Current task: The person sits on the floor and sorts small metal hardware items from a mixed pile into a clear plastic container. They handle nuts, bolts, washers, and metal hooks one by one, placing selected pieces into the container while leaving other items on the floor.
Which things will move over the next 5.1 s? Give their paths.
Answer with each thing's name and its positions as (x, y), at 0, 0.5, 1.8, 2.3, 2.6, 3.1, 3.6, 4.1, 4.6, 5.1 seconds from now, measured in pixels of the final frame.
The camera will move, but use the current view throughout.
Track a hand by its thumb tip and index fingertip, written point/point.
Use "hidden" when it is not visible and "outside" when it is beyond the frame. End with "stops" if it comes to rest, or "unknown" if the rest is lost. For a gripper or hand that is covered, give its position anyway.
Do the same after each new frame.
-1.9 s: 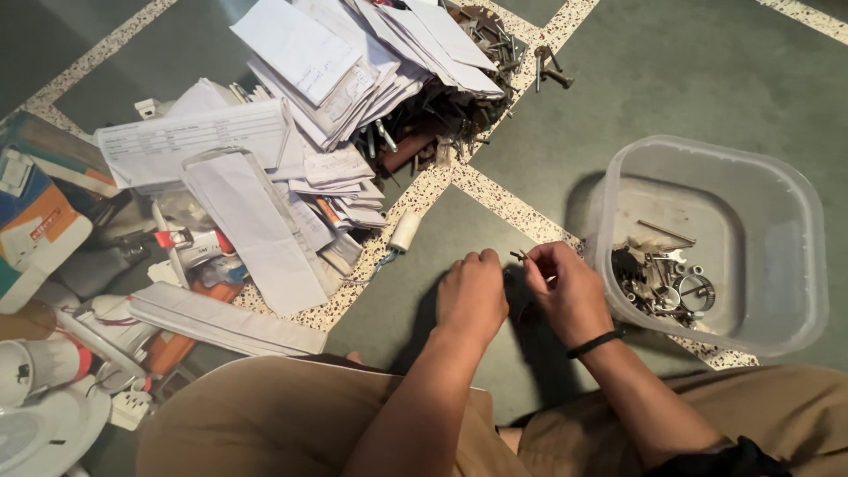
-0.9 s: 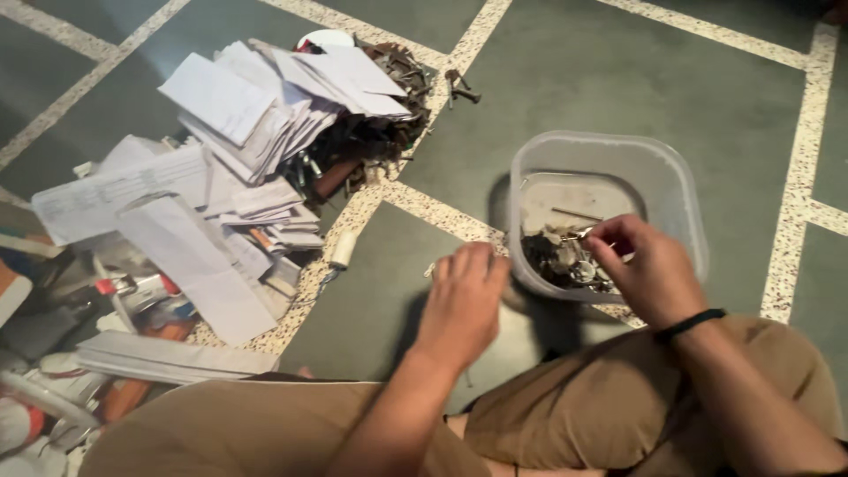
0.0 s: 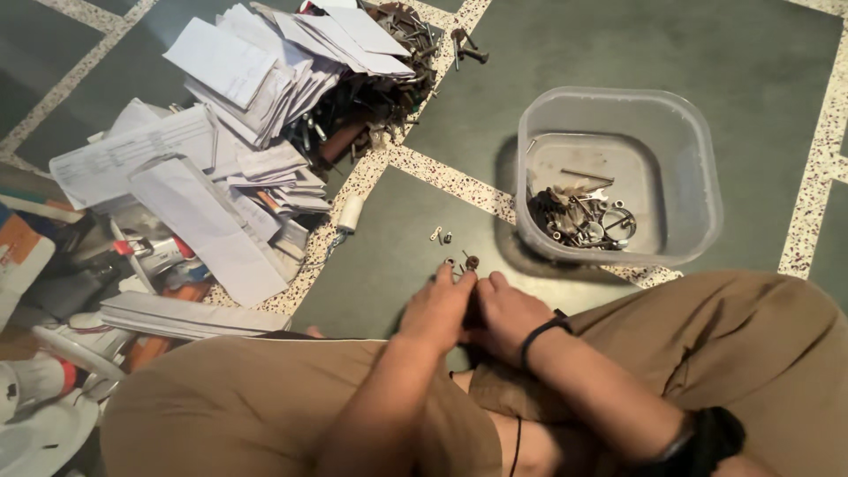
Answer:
left hand: (459, 317)/(465, 282) (462, 308)/(467, 286) (519, 241)/(515, 221) (583, 238)/(585, 208) (491, 225)/(487, 213) (435, 247)/(433, 237) (447, 246)/(436, 235) (484, 221)/(478, 214) (574, 225)/(574, 212) (432, 248)/(438, 240)
right hand: (475, 330)/(483, 293) (483, 297)/(488, 278) (554, 223)/(554, 207) (613, 222)/(606, 210) (587, 229)/(579, 215) (474, 264)/(458, 233) (460, 259)/(458, 243) (514, 222)/(511, 208) (603, 239)/(594, 227) (511, 265)/(503, 254)

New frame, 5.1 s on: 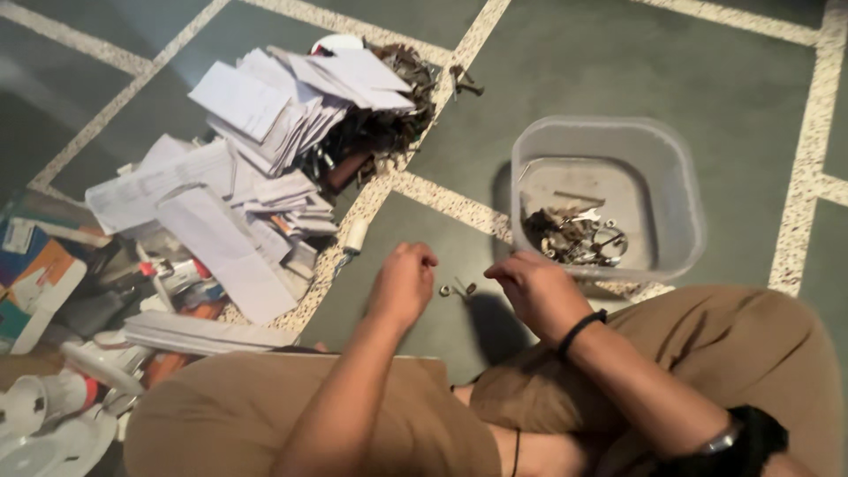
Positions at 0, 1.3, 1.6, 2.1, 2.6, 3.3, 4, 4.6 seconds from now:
thin small nail: (460, 284) hidden hidden hidden (454, 273) (472, 258) (593, 217) hidden
rusty round nut: (472, 288) (472, 288) (472, 288) (472, 288) (462, 280) (450, 270) (559, 241) hidden
left hand: (427, 266)/(433, 259) (450, 301)/(447, 284) (445, 304)/(449, 290) (448, 291)/(441, 281) (459, 313)/(449, 296) (450, 255)/(461, 261) (563, 220)/(571, 221) (565, 221)/(574, 219)
right hand: (502, 282)/(494, 272) (468, 300)/(464, 281) (465, 302)/(471, 292) (474, 287)/(486, 276) (468, 274)/(467, 267) (476, 262)/(478, 251) (602, 222)/(605, 218) (603, 222)/(603, 219)

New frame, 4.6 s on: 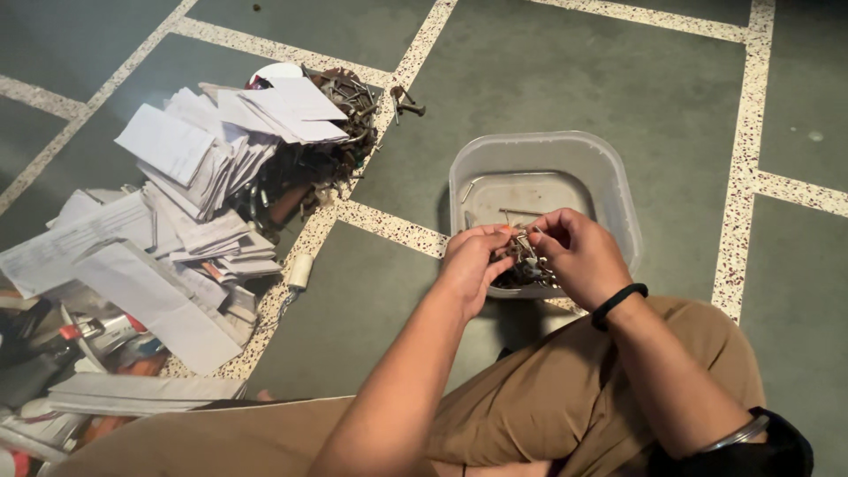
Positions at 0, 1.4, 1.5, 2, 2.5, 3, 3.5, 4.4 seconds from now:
bunch of metal hooks: hidden hidden hidden (191, 219) (208, 208) (221, 199) (184, 224) (227, 220)
left hand: (502, 234)/(512, 231) (259, 251)/(264, 243) (238, 254)/(244, 250) (187, 248)/(199, 243) (172, 235)/(207, 233) (178, 240)/(223, 241) (181, 239)/(230, 243) (198, 241)/(248, 253)
right hand: (533, 234)/(534, 231) (472, 265)/(458, 255) (429, 273)/(403, 266) (291, 280)/(276, 254) (230, 214)/(263, 201) (264, 207)/(290, 215) (292, 225)/(324, 197) (303, 229)/(336, 226)

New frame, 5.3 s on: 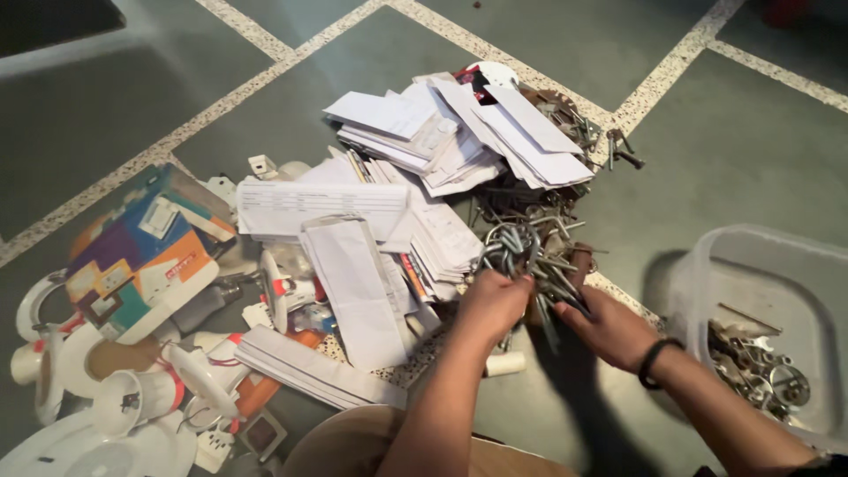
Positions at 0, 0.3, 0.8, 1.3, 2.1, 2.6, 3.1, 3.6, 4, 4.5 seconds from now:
bunch of metal hooks: (527, 265) (532, 276) (525, 284) (554, 307) (568, 326) (565, 328) (573, 340) (564, 329) (558, 317) (565, 330)
reddish-brown bar: (579, 265) (587, 258) (601, 247) stops
left hand: (526, 277)/(514, 297) (488, 252)/(478, 266) (488, 255)/(481, 272) (521, 255)/(548, 292) (534, 319)/(519, 299) (557, 318)/(532, 293) (552, 307)/(555, 299) (560, 322)/(556, 304) (569, 357)/(548, 330) (581, 323)/(558, 315)
right hand: (561, 306)/(569, 304) (575, 249)/(581, 225) (507, 274)/(511, 223) (576, 305)/(577, 266) (592, 317)/(584, 273) (566, 318)/(569, 285) (636, 272)/(607, 270) (607, 309)/(596, 284) (585, 302)/(562, 261) (613, 312)/(606, 279)

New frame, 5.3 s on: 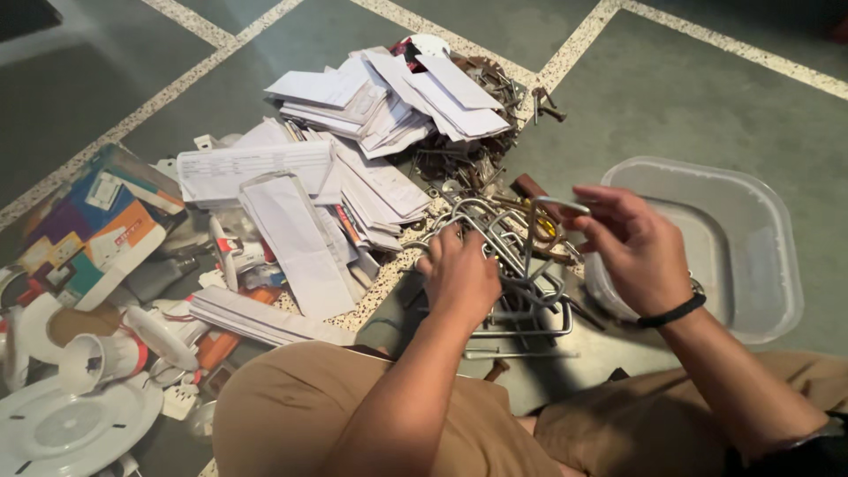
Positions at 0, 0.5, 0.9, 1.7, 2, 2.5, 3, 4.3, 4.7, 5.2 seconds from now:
bunch of metal hooks: (506, 276) (483, 265) stops
square-bend steel hook bolt: (543, 212) (561, 241) (589, 225) (700, 179) (652, 198) (633, 202) (628, 196) stops
long square-bend steel hook bolt: hidden hidden hidden hidden hidden hidden hidden (541, 278) (566, 264) (673, 191)
left hand: (492, 263)/(480, 239) (548, 268)/(548, 257) (563, 262)/(565, 263) (678, 214)/(674, 219) (644, 238)/(635, 235) (634, 231)/(623, 223) (638, 224)/(623, 218) (523, 320)/(538, 292) (543, 280)/(541, 266) (669, 235)/(655, 235)
right hand: (581, 222)/(576, 194) (608, 252)/(593, 231) (640, 255)/(630, 225) (740, 210)/(733, 189) (683, 233)/(675, 209) (645, 247)/(646, 217) (637, 251)/(628, 213) (565, 311)/(553, 294) (596, 277)/(600, 262) (731, 199)/(722, 181)

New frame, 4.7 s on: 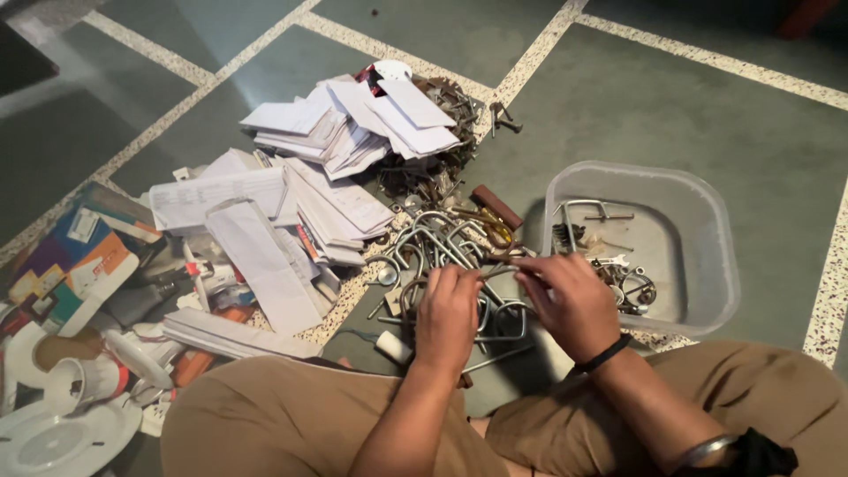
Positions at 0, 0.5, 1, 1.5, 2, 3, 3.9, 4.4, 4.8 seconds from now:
long square-bend steel hook bolt: (497, 269) (598, 196) (581, 194) (572, 198) stops
pair of steel hook bolts: hidden hidden hidden hidden hidden (412, 237) (441, 245) (445, 260) (475, 225)
left hand: (479, 285)/(477, 273) (596, 237)/(586, 238) (572, 223)/(570, 220) (577, 235)/(573, 231) (427, 267)/(434, 257) (393, 236)/(394, 241) (442, 240)/(456, 256) (432, 223)/(444, 243) (462, 264)/(455, 248)
right hand: (522, 280)/(524, 265) (650, 201)/(645, 185) (605, 233)/(604, 202) (600, 228)/(604, 198) (597, 222)/(581, 206) (417, 246)/(426, 236) (468, 258)/(466, 227) (448, 280)/(472, 273) (510, 219)/(508, 246)

